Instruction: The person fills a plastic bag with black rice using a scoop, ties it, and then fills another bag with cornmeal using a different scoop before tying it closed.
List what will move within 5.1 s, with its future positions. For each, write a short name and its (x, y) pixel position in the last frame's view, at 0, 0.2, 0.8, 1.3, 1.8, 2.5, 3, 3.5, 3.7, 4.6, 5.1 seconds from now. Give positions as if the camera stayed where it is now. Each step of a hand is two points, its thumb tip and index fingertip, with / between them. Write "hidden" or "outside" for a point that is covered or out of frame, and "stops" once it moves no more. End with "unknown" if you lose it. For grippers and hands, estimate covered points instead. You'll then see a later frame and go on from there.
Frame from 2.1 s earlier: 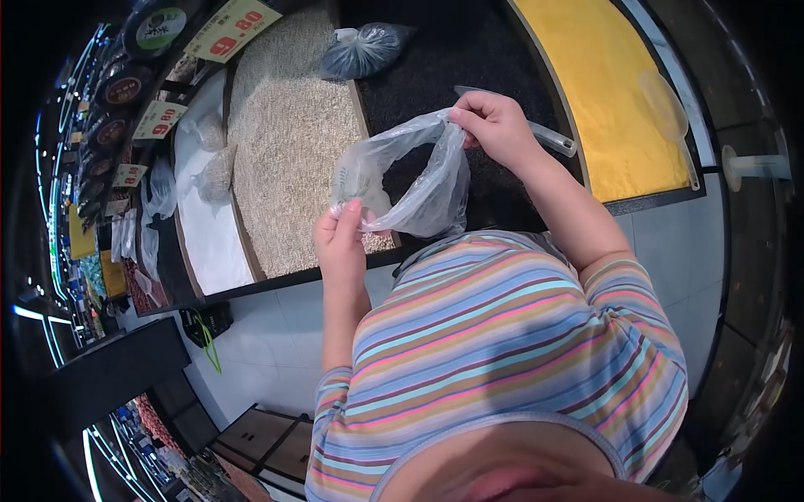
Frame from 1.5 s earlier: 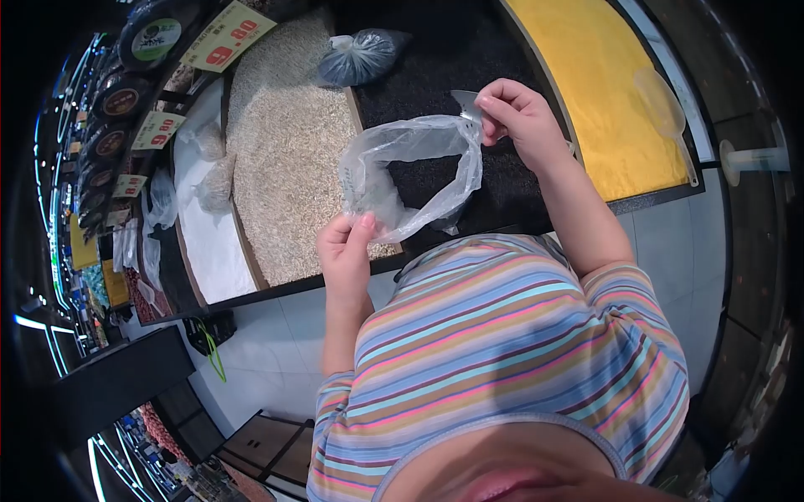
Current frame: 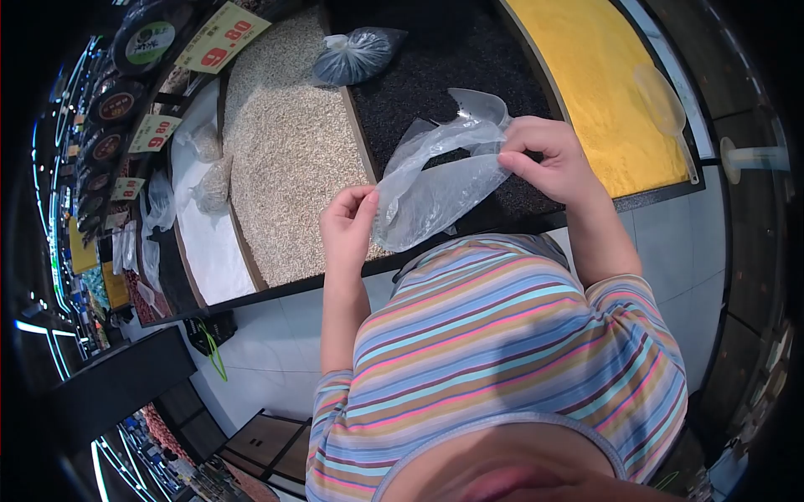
plastic bag of black rice: (436, 182) (430, 177) (427, 172) (404, 177) (406, 178) (443, 172) (455, 198) (445, 227) (442, 186) (406, 259) (455, 214)
left hand: (365, 193)/(363, 183) (320, 185)/(323, 176) (414, 204)/(386, 163) (420, 168)/(416, 133) (434, 171)/(435, 149) (465, 144)/(462, 140) (478, 193)/(484, 171) (398, 177)/(422, 206) (362, 177)/(388, 191) (389, 190)/(390, 189) (444, 189)/(437, 178)
right hand: (503, 162)/(507, 159) (539, 124)/(531, 109) (446, 188)/(440, 153) (414, 182)/(411, 170) (394, 207)/(378, 185) (432, 203)/(413, 154) (445, 208)/(424, 176) (450, 191)/(445, 179) (449, 149)/(441, 135) (415, 230)/(418, 220) (438, 175)/(437, 176)

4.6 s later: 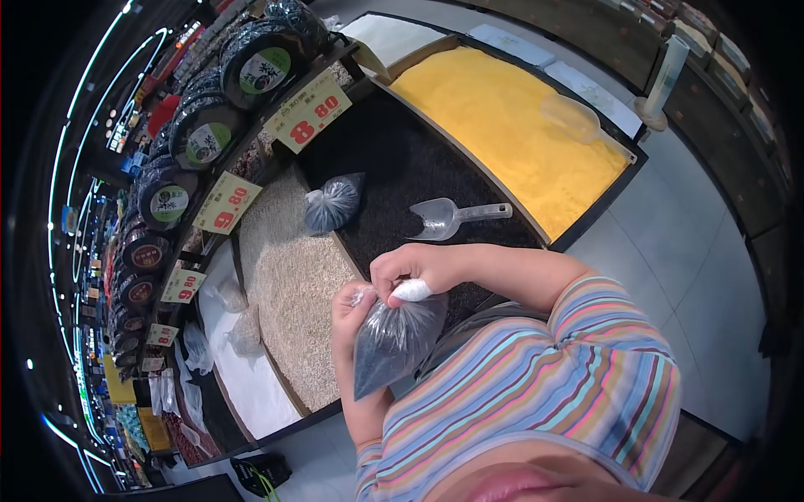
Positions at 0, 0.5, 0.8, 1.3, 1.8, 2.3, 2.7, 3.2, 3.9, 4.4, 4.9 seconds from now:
plastic bag of black rice: (397, 333) (434, 297) (435, 285) (427, 278) (433, 284) (432, 282) (427, 277) (432, 284) (322, 186) (315, 180) (317, 175)
left hand: (373, 291)/(374, 291) (418, 281)/(410, 275) (434, 288)/(411, 274) (411, 289)/(406, 283) (408, 288)/(398, 280) (412, 293)/(406, 288) (411, 296)/(409, 293) (393, 298)/(374, 286) (387, 309)/(374, 284) (386, 311)/(373, 287) (394, 304)/(379, 289)
right hand: (391, 306)/(392, 300) (408, 272)/(409, 274) (414, 275)/(411, 272) (413, 288)/(410, 279) (409, 283)/(407, 282) (417, 283)/(407, 283) (421, 295)/(407, 284) (413, 280)/(409, 282) (296, 153)/(292, 160) (302, 172)/(299, 172) (367, 334)/(360, 331)

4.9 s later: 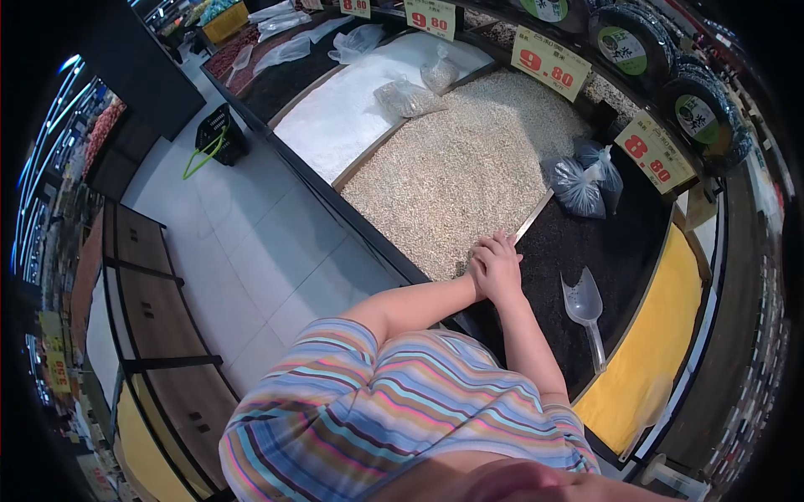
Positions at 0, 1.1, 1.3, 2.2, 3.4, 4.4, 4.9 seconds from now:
clear plastic bag for cornmeal: (286, 50) (286, 50) (286, 50) (286, 50) (283, 55) (232, 61) (235, 77)
left hand: (504, 275)/(514, 255) (258, 275)/(258, 267) (233, 314)/(233, 311) (210, 242)/(212, 244) (282, 58)/(287, 51) (218, 61)/(218, 54) (221, 76)/(219, 73)
right hand: (478, 260)/(479, 251) (298, 261)/(294, 246) (278, 264)/(275, 256) (247, 131)/(243, 127) (250, 103)/(252, 101) (221, 78)/(243, 63) (224, 85)/(231, 82)

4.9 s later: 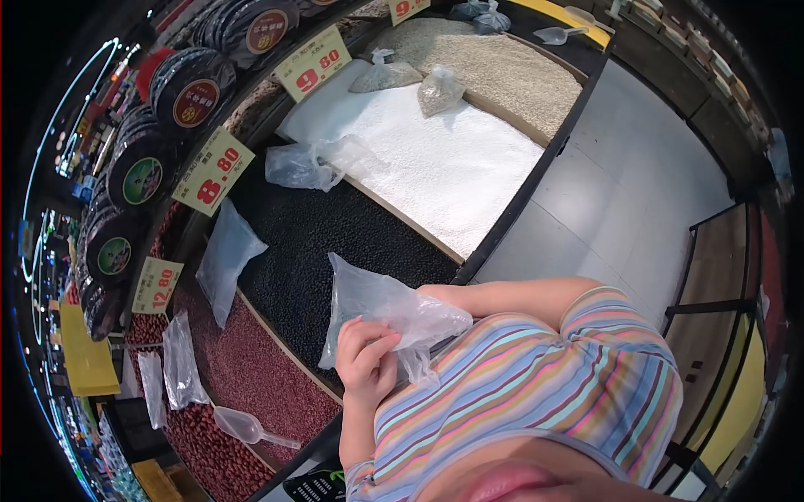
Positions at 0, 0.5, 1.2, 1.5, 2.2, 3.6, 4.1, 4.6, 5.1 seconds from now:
clear plastic bag for cornmeal: (389, 314) (497, 269) (651, 193) (663, 174) (654, 118) (643, 51) (632, 35) (619, 28) (612, 24)
left hand: (388, 348)/(395, 338) (492, 299)/(503, 288) (654, 231)/(646, 213) (662, 202)/(661, 193) (650, 101)/(653, 103) (626, 46)/(627, 46) (636, 35)/(626, 32) (608, 26)/(608, 25) (616, 29)/(609, 29)
right hand: (411, 337)/(395, 329) (495, 261)/(493, 265) (661, 208)/(657, 205) (664, 191)/(662, 179) (664, 141)/(661, 134) (658, 54)/(653, 54) (634, 37)/(632, 35) (628, 29)/(621, 30) (610, 19)/(609, 19)

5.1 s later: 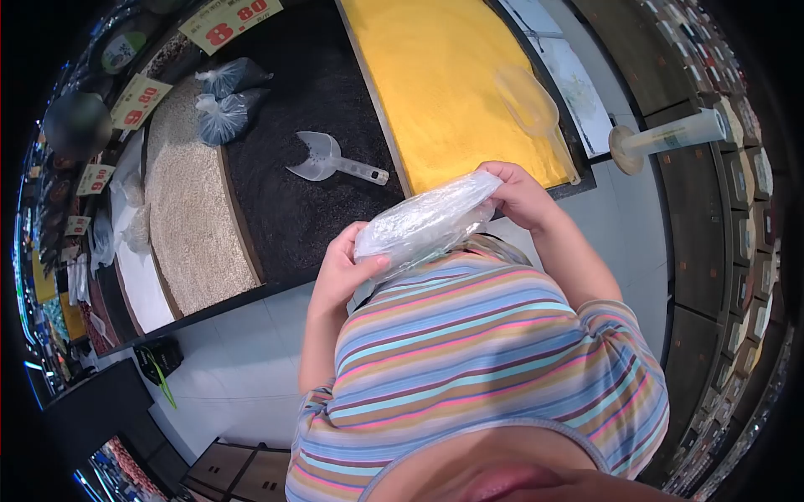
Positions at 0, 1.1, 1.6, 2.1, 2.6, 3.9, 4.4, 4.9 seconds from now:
clear plastic bag for cornmeal: (427, 226) (535, 172) (514, 172) (503, 180) (487, 175) (471, 170) stops
translucent cornmeal scoop: (531, 108) (531, 108) (531, 108) (537, 114) (531, 95) (530, 109) (500, 97) (509, 107)
left hand: (387, 258)/(385, 235) (500, 199)/(494, 189) (479, 198)/(474, 183) (470, 198)/(463, 182) (455, 195)/(452, 184) (441, 194)/(433, 179) (439, 194)/(432, 180) (435, 180)/(432, 173)
right hand: (480, 193)/(474, 190) (581, 129)/(556, 130) (556, 131)/(553, 110) (559, 137)/(549, 116) (569, 93)/(557, 83) (540, 107)/(546, 87) (502, 83)/(507, 74) (542, 91)/(528, 84)

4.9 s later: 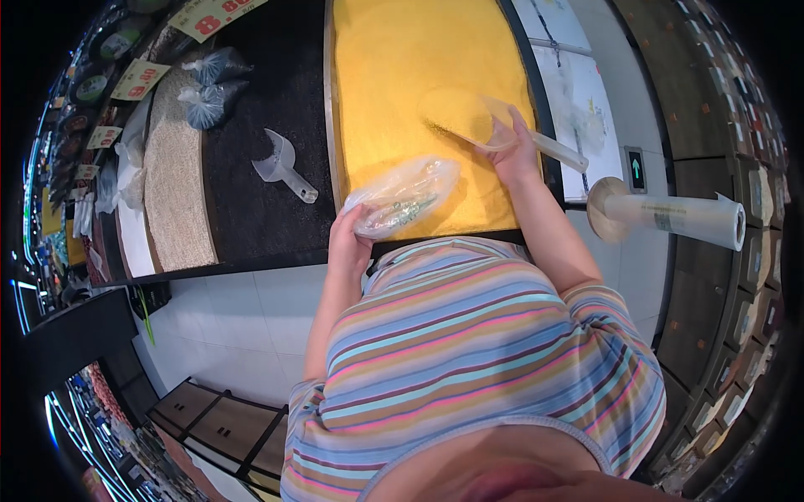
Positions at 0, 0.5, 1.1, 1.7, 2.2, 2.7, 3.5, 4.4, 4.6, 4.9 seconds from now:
clear plastic bag for cornmeal: (402, 197) (402, 189) (413, 190) (389, 194) (391, 189) (395, 181) (400, 185) (397, 188) (385, 191) (386, 188)
translucent cornmeal scoop: (484, 128) (478, 151) (448, 187) (419, 187) (493, 134) (529, 129) (485, 100) (451, 174) (424, 195) (436, 181)
left hand: (359, 206)/(363, 196) (360, 186)/(375, 184) (381, 185)/(396, 178) (380, 198)/(376, 180) (370, 195)/(365, 183) (354, 191)/(350, 184) (360, 189)/(365, 186) (357, 181)/(375, 169) (362, 188)/(367, 170) (355, 190)/(354, 171)
right hand: (516, 118)/(506, 105) (519, 136)/(495, 120) (429, 194)/(427, 153) (420, 203)/(409, 152) (522, 133)/(529, 100) (540, 121)/(557, 110) (504, 85)/(491, 77) (462, 157)/(452, 139) (402, 207)/(389, 167) (433, 202)/(418, 155)

